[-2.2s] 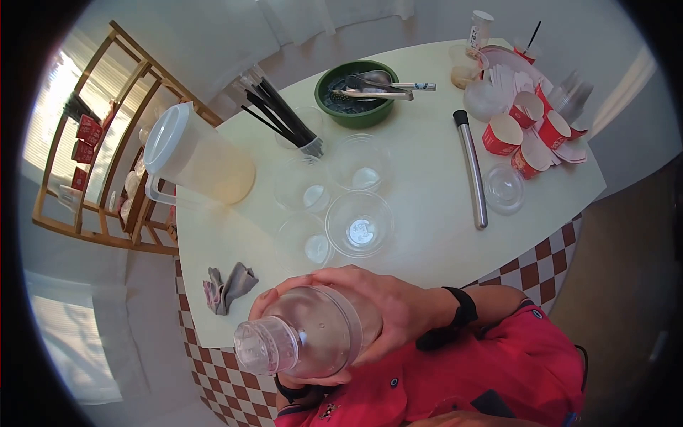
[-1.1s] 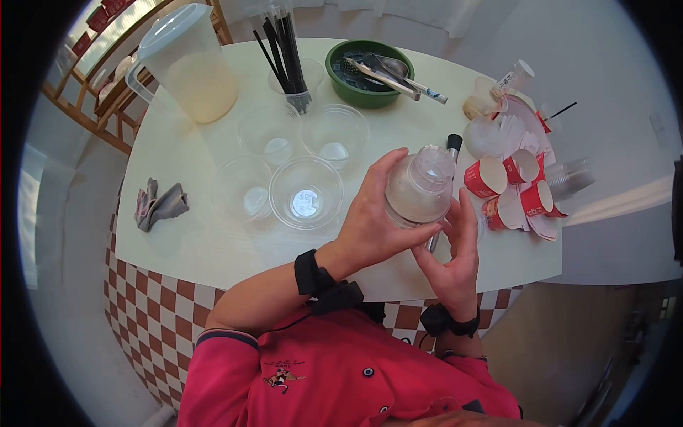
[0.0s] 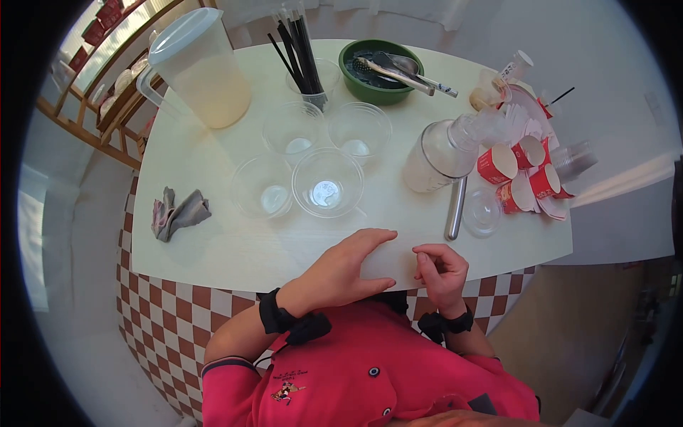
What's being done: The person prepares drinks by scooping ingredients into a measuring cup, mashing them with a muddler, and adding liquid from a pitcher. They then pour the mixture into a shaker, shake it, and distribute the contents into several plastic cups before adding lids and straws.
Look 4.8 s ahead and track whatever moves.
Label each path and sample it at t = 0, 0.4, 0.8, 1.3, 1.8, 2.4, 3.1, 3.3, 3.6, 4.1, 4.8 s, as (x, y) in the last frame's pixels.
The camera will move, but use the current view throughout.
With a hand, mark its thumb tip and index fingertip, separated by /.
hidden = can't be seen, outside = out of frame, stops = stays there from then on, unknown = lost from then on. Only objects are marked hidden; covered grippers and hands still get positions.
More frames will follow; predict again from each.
red paper cup sleeve: (515, 195) (515, 195) (515, 195) (515, 195) (515, 195) (515, 194) (544, 194) (517, 206) (361, 260) (320, 257) (269, 245)
clear plastic cup: (265, 188) (265, 188) (265, 188) (265, 188) (265, 188) (265, 188) (265, 188) (265, 188) (265, 188) (265, 188) (208, 191)
left hand: (389, 282)/(394, 231) (349, 294)/(358, 261) (301, 269)/(299, 262) (302, 267)/(300, 266) (304, 263)/(301, 264) (293, 261)/(293, 261) (282, 262)/(282, 262) (281, 261)/(282, 261) (282, 262)/(281, 262) (241, 233)/(220, 213) (218, 230)/(198, 219)
right hand: (419, 256)/(415, 251) (405, 252)/(404, 246) (401, 251)/(401, 247) (402, 252)/(402, 247) (406, 254)/(406, 247) (515, 212)/(526, 201) (545, 214)/(543, 210) (525, 244)/(518, 240) (389, 289)/(383, 279) (348, 282)/(338, 271) (295, 269)/(286, 255)

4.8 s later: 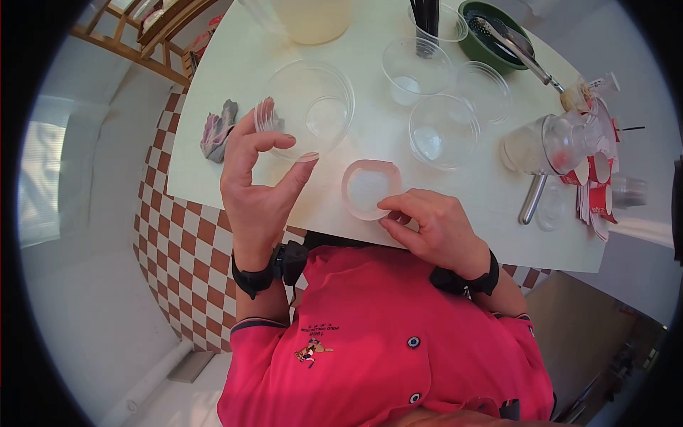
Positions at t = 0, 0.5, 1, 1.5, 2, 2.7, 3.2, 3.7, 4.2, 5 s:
red paper cup sleeve: (371, 189) (367, 154) (371, 156) (353, 114) stops
red paper cup sleeve: (575, 173) (575, 173) (575, 173) (577, 169) (585, 199) (438, 167) stops
red paper cup sleeve: (600, 169) (600, 169) (600, 169) (600, 169) (600, 169) (600, 169) (600, 169) (596, 168) (630, 186) (417, 31)
clear plastic cup: (308, 111) (366, 156) (358, 147) (351, 104) stops
clear plastic cup: (442, 132) (442, 132) (442, 132) (442, 132) (442, 132) (423, 125) (442, 160) stops
clear plastic cup: (415, 70) (415, 70) (415, 70) (415, 70) (415, 70) (415, 70) (415, 70) (415, 70) (415, 70) outside
left hand: (316, 160)/(294, 143) (348, 197)/(338, 174) (348, 178)/(348, 156) (341, 137)/(319, 89) (418, 193)/(429, 154) (401, 172)/(412, 161) (415, 202)/(433, 171) (348, 124)/(353, 90) (402, 103)/(393, 66) (279, 43)/(254, 31)
right hand: (391, 220)/(386, 203) (422, 227)/(416, 208) (519, 229)/(520, 219) (577, 192)/(583, 185) (585, 231)/(587, 221) (465, 205)/(466, 187) (565, 215)/(566, 203) (588, 175)/(591, 172) (629, 218)/(628, 208) (445, 92)/(429, 59)

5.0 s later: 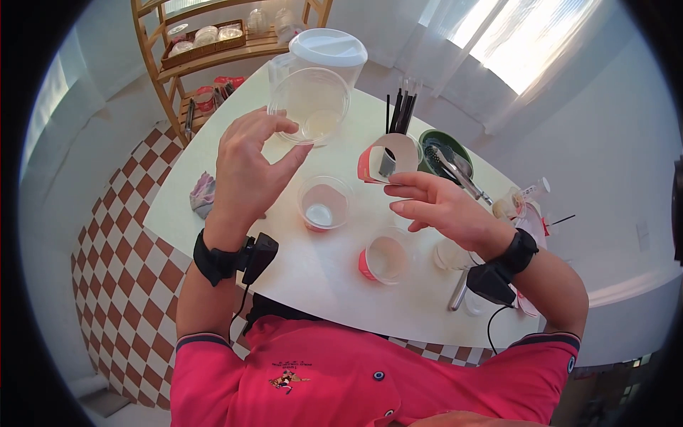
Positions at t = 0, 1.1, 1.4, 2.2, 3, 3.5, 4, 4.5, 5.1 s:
red paper cup sleeve: (387, 160) (362, 180) stops
red paper cup sleeve: (531, 284) (531, 284) (531, 284) (538, 284) (412, 227) stops
clear plastic cup: (311, 107) (373, 168) stops
clear plastic cup: (420, 210) (420, 210) (420, 210) (420, 210) (436, 187) (423, 221) stops
left hand: (305, 148)/(292, 132) (358, 184)/(351, 171) (361, 190)/(365, 163) (409, 221)/(413, 209) (424, 206)/(427, 202) (414, 231)/(416, 224) (413, 238)/(420, 227) (284, 257)/(281, 261) (296, 267)/(289, 272)
right hand: (399, 206)/(391, 181) (488, 274)/(471, 246) (552, 274)/(553, 264) (541, 303)/(539, 300) (424, 254)/(425, 249) (431, 298)/(430, 292) (426, 297)/(427, 293) (424, 295)/(425, 292) (421, 292)/(419, 288)

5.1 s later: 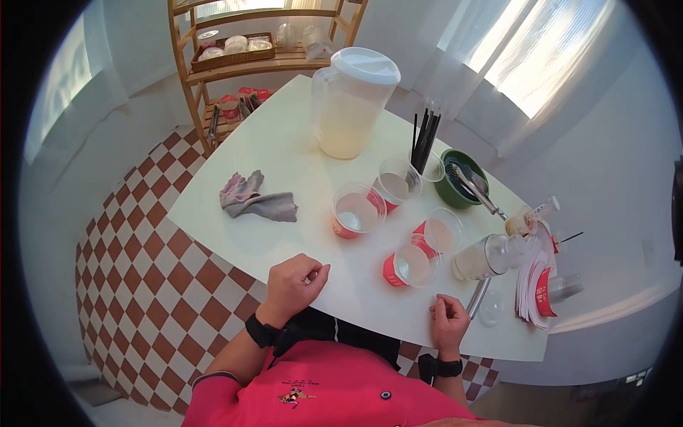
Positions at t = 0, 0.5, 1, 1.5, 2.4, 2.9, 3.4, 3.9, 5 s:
clear plastic cocktail shaker: (483, 257) (483, 257) (483, 257) (483, 257) (483, 257) (483, 257) (486, 260) (512, 261) (250, 218)
small clear shaker cap: (516, 250) (516, 250) (516, 250) (515, 247) (511, 286) (504, 277) hidden hidden (502, 275)
left hand: (326, 268)/(319, 273) (327, 272)/(319, 277) (321, 271)/(316, 275) (324, 274)/(318, 276) (320, 271)/(314, 275) (320, 270)/(314, 274) (324, 272)/(319, 275) (327, 276)/(321, 279) (306, 263)/(254, 201)
right hand: (440, 300)/(438, 297) (440, 300)/(438, 297) (490, 301)/(503, 292) (502, 245)/(524, 228) (504, 286)/(516, 284) (499, 281)/(513, 273) (477, 263)/(523, 243) (500, 271)/(549, 247) (328, 360)/(324, 352)

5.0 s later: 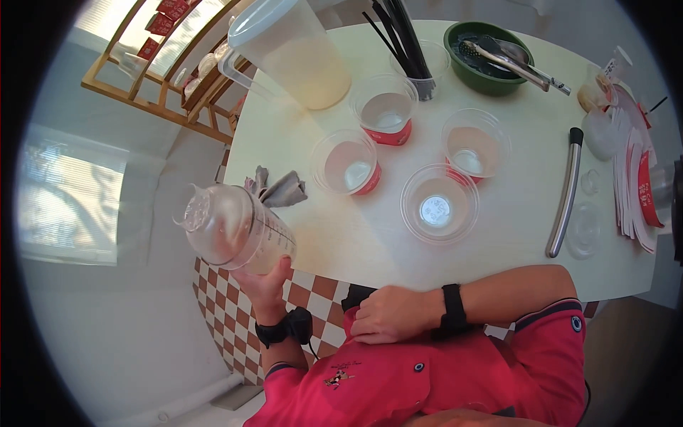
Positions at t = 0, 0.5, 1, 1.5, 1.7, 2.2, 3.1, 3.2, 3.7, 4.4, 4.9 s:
clear plastic cocktail shaker: (241, 230) (250, 210) (259, 202) (269, 194) (275, 192) (271, 191) (270, 187) (270, 187) (257, 176) (306, 102) (309, 102)
left hand: (289, 258)/(230, 218) (294, 230)/(229, 194) (297, 235)/(241, 198) (274, 229)/(236, 176) (269, 225)/(243, 170) (250, 222)/(241, 167) (242, 217)/(246, 159) (247, 218)/(244, 160) (275, 219)/(235, 162) (275, 133)/(293, 62) (273, 130)/(300, 61)
right hand: (360, 341)/(356, 333) (365, 334)/(370, 326) stops

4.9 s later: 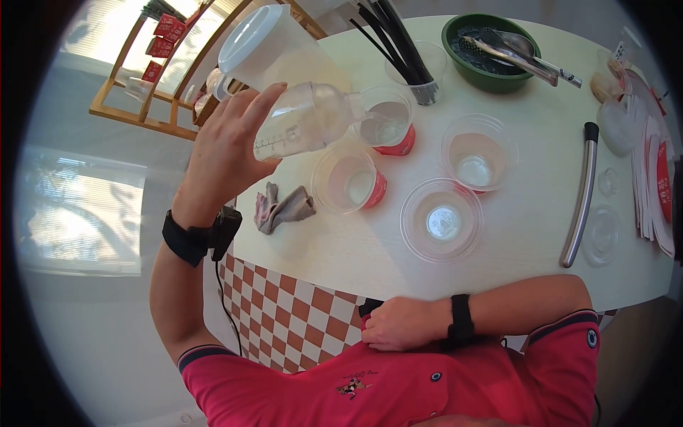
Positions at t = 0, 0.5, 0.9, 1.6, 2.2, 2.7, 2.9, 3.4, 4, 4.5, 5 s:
clear plastic cocktail shaker: (304, 121) (303, 121) (320, 116) (409, 118) (366, 164) (378, 193) (399, 197) (420, 200) (459, 214) (472, 220) (474, 215)
left hand: (269, 154)/(284, 84) (292, 169)/(273, 97) (313, 176)/(286, 86) (343, 130)/(421, 74) (328, 204)/(349, 116) (306, 204)/(377, 147) (319, 185)/(406, 156) (362, 197)/(449, 174) (410, 214)/(483, 179) (420, 215)/(493, 171) (420, 207)/(493, 165)

